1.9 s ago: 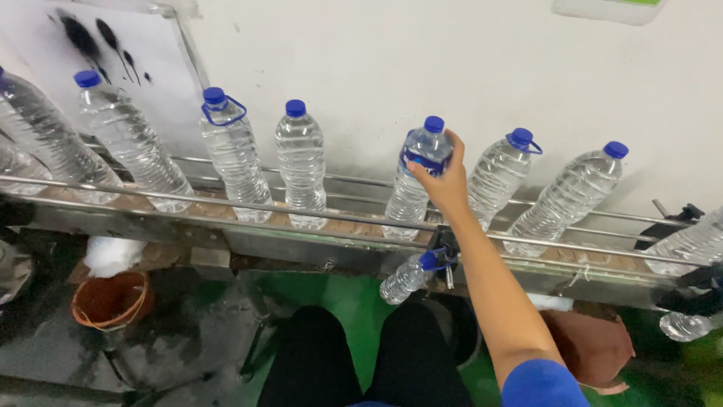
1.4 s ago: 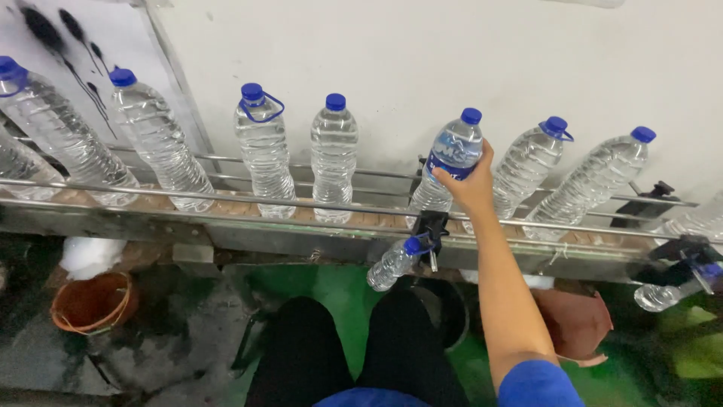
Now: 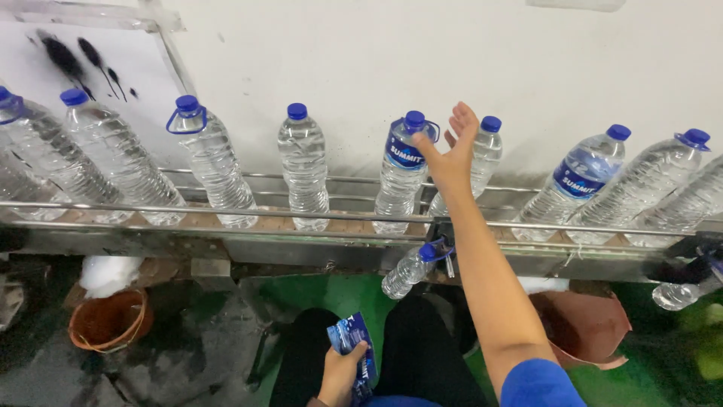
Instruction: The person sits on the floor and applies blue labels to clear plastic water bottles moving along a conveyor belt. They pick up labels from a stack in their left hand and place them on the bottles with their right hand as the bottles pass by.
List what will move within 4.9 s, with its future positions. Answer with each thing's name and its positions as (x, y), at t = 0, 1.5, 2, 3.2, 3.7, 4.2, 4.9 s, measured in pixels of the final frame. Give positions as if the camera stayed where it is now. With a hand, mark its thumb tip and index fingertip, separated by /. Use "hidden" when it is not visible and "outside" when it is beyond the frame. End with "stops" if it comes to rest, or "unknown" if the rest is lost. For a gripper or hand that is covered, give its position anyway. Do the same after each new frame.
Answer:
stack of blue labels: (352, 345) (348, 344) (357, 347) (362, 342) (366, 345) (367, 341) (359, 338)
blue sleeve label: (407, 149) (557, 167) (557, 167) (557, 167) hidden hidden hidden
blue sleeve label: hidden (345, 133) (398, 161) (640, 164) stops
blue sleeve label: hidden hidden hidden (408, 188) (407, 139) (460, 162) outside
left hand: (363, 340)/(347, 338) (359, 340)/(352, 333) (366, 341)/(359, 337) (374, 323)/(375, 335) (372, 336)/(363, 334) (372, 335)/(368, 333) (374, 323)/(372, 323)
right hand: (418, 133)/(459, 104) (332, 159)/(329, 118) (381, 178)/(422, 141) (387, 207)/(390, 209) (398, 135)/(436, 80) (428, 179)/(488, 131) (371, 330)/(369, 320)

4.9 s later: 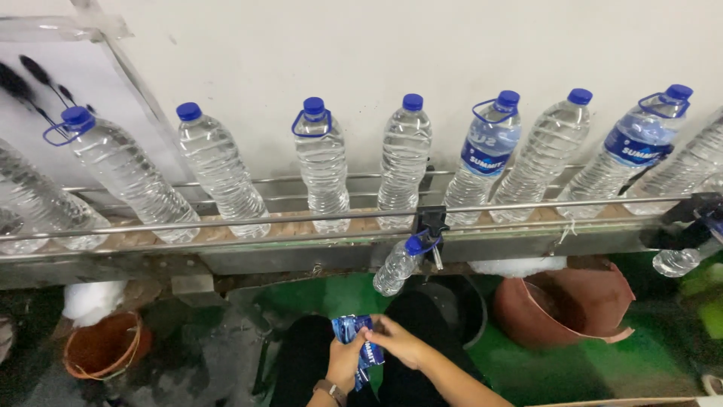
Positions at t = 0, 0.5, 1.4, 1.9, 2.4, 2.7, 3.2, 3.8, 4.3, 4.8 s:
stack of blue labels: (352, 341) (366, 351) (362, 342) (350, 342) (351, 343) (363, 346) (363, 338) (365, 338) (357, 342) (367, 342)
blue sleeve label: (365, 337) (412, 125) (457, 149) (722, 114) stops
blue sleeve label: hidden hidden hidden hidden (371, 325) (454, 107) (453, 118) (505, 142) (569, 130) (569, 130)
blue sleeve label: hidden hidden hidden hidden hidden hidden hidden hidden (371, 325) (426, 108)
left hand: (366, 325)/(366, 325) (373, 335)/(380, 334) (366, 334)/(364, 330) (360, 335)/(354, 333) (356, 324)/(354, 324) (365, 331)/(371, 328) (371, 331)/(360, 327) (373, 332)/(364, 327) (362, 326)/(372, 339) (374, 336)/(379, 334)
right hand: (364, 332)/(363, 322) (413, 133)/(415, 141) (433, 164)/(495, 115) (358, 339)/(376, 305) (369, 323)/(376, 326) (431, 136)/(429, 134) (436, 129)/(473, 72) (475, 164)/(540, 127) (370, 328)/(369, 332) (411, 126)/(417, 98)

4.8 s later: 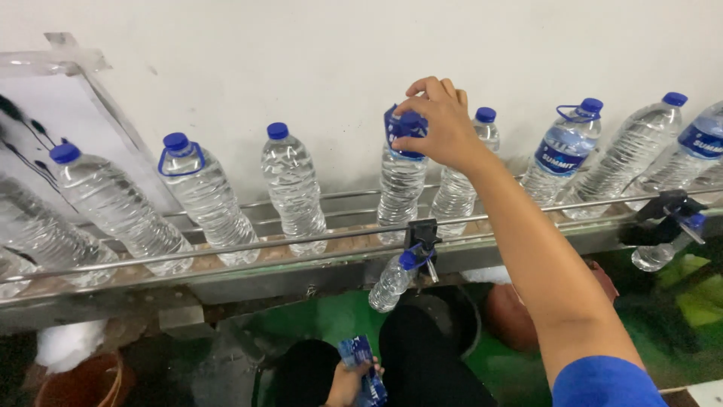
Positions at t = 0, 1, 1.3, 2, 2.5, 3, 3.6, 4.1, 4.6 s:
stack of blue labels: (363, 365) (349, 363) (356, 373) (355, 369) (352, 359) (352, 370) (355, 359) (353, 358) (343, 361)
blue sleeve label: (407, 132) (497, 162) (497, 162) (497, 162) (497, 162) (497, 162) (497, 162) hidden hidden
blue sleeve label: hidden hidden (357, 357) (270, 136) (354, 183) (522, 153) stops
blue sleeve label: hidden hidden hidden hidden hidden (333, 340) (311, 170) (417, 162) (667, 160)
left hand: (369, 358)/(374, 355) (356, 347)/(351, 350) (346, 347)/(361, 342) (363, 351)/(359, 349) (363, 355)/(354, 352) (346, 340)/(359, 347) (362, 351)/(354, 347) (360, 349)/(355, 347) (351, 344)/(349, 343)
right hand: (393, 147)/(396, 120) (420, 270)/(428, 258) (355, 358)/(356, 354) (305, 140)/(305, 125) (358, 192)/(408, 151) (354, 332)/(354, 337) (369, 153)/(390, 95) (416, 180)/(478, 137) (358, 348)/(367, 320)

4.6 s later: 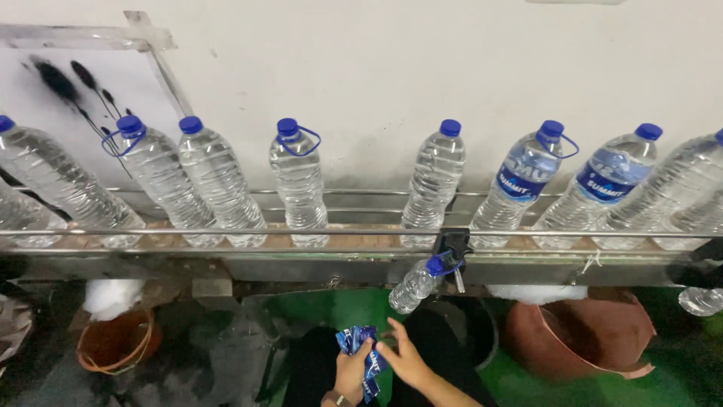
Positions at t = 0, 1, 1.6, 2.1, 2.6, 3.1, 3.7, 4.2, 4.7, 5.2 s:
stack of blue labels: (360, 353) (368, 361) (367, 354) (372, 355) (369, 357) (367, 360) (373, 367) (368, 358) (362, 361) (371, 359)
blue sleeve label: hidden (376, 156) (442, 182) (494, 180) (547, 184) (617, 199) (617, 199) (617, 199) hidden hidden
blue sleeve label: hidden hidden hidden hidden hidden hidden (450, 111) (463, 182) outside outside
blue sleeve label: hidden hidden hidden hidden hidden hidden hidden hidden (371, 346) (377, 125)
left hand: (370, 337)/(368, 337) (374, 351)/(368, 343) (372, 345)/(368, 342) (378, 348)/(375, 345) (378, 352)/(369, 345) (375, 342)/(372, 344) (381, 359)/(385, 349) (380, 353)/(373, 347) (356, 335)/(367, 333) (379, 349)/(371, 342)
right hand: (377, 343)/(387, 317) (384, 145)/(390, 124) (428, 178)/(494, 137) (471, 183)/(533, 144) (514, 191)/(580, 157) (434, 296)/(438, 294) (432, 132)/(440, 132) (441, 193)/(501, 157) (367, 342)/(369, 344) (368, 141)/(373, 119)

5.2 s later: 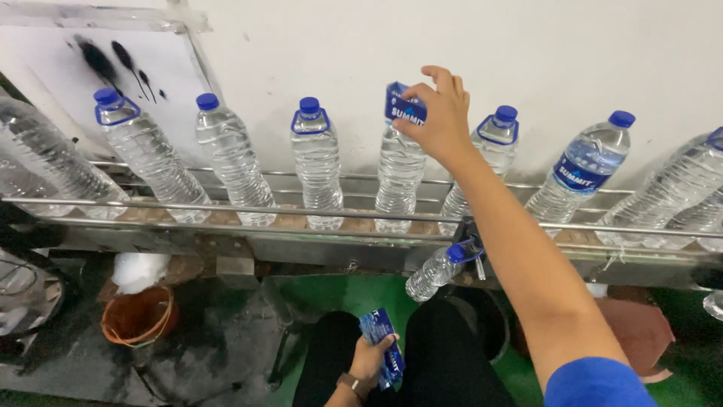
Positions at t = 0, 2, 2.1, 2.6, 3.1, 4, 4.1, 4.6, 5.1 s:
stack of blue labels: (384, 344) (291, 393) (306, 375) (375, 343) (369, 352) (366, 354) (362, 353) (365, 360) (353, 354)
blue sleeve label: (407, 106) (594, 166) (594, 166) (594, 166) (594, 166) (594, 166) (594, 166) hidden hidden
blue sleeve label: hidden (525, 149) (532, 146) outside stops
blue sleeve label: hidden hidden hidden (406, 334) (440, 118) (522, 157) stops
blue sleeve label: hidden hidden hidden hidden hidden hidden hidden (528, 65) (474, 125)
left hand: (392, 335)/(384, 328) (309, 378)/(294, 395) (322, 364)/(304, 384) (379, 325)/(380, 325) (383, 348)/(382, 348) (375, 339)/(366, 338) (372, 337)/(367, 335) (373, 350)/(376, 340) (367, 351)/(367, 353)
right hand: (395, 124)/(402, 102) (468, 176)/(540, 140) (483, 174)/(545, 143) (411, 336)/(412, 334) (418, 126)/(431, 108) (453, 227)/(481, 206) (384, 335)/(378, 308) (434, 118)/(440, 117) (447, 141)/(497, 96)

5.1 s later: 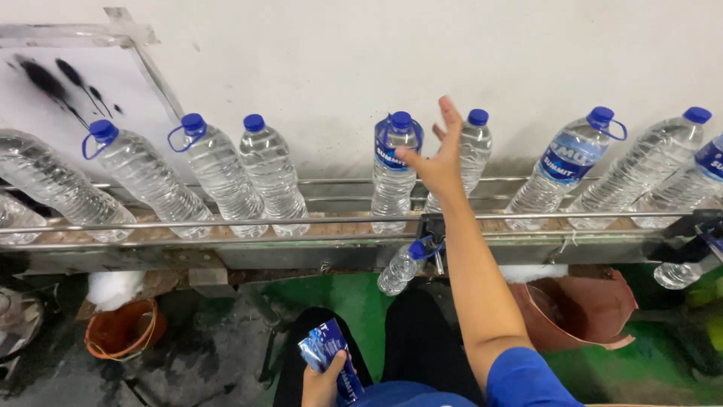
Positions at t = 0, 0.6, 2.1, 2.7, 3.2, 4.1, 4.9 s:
blue sleeve label: (395, 149) (452, 163) (600, 153) (600, 153) (600, 153) hidden hidden
blue sleeve label: hidden hidden (399, 144) (474, 154) stops
blue sleeve label: hidden hidden hidden hidden (380, 109) (423, 165) (493, 165)
right hand: (398, 148)/(444, 100) (427, 185)/(483, 131) (393, 162)/(437, 97) (341, 345)/(338, 306) (360, 135)/(366, 120) (402, 179)/(458, 138) (336, 182)/(347, 184)

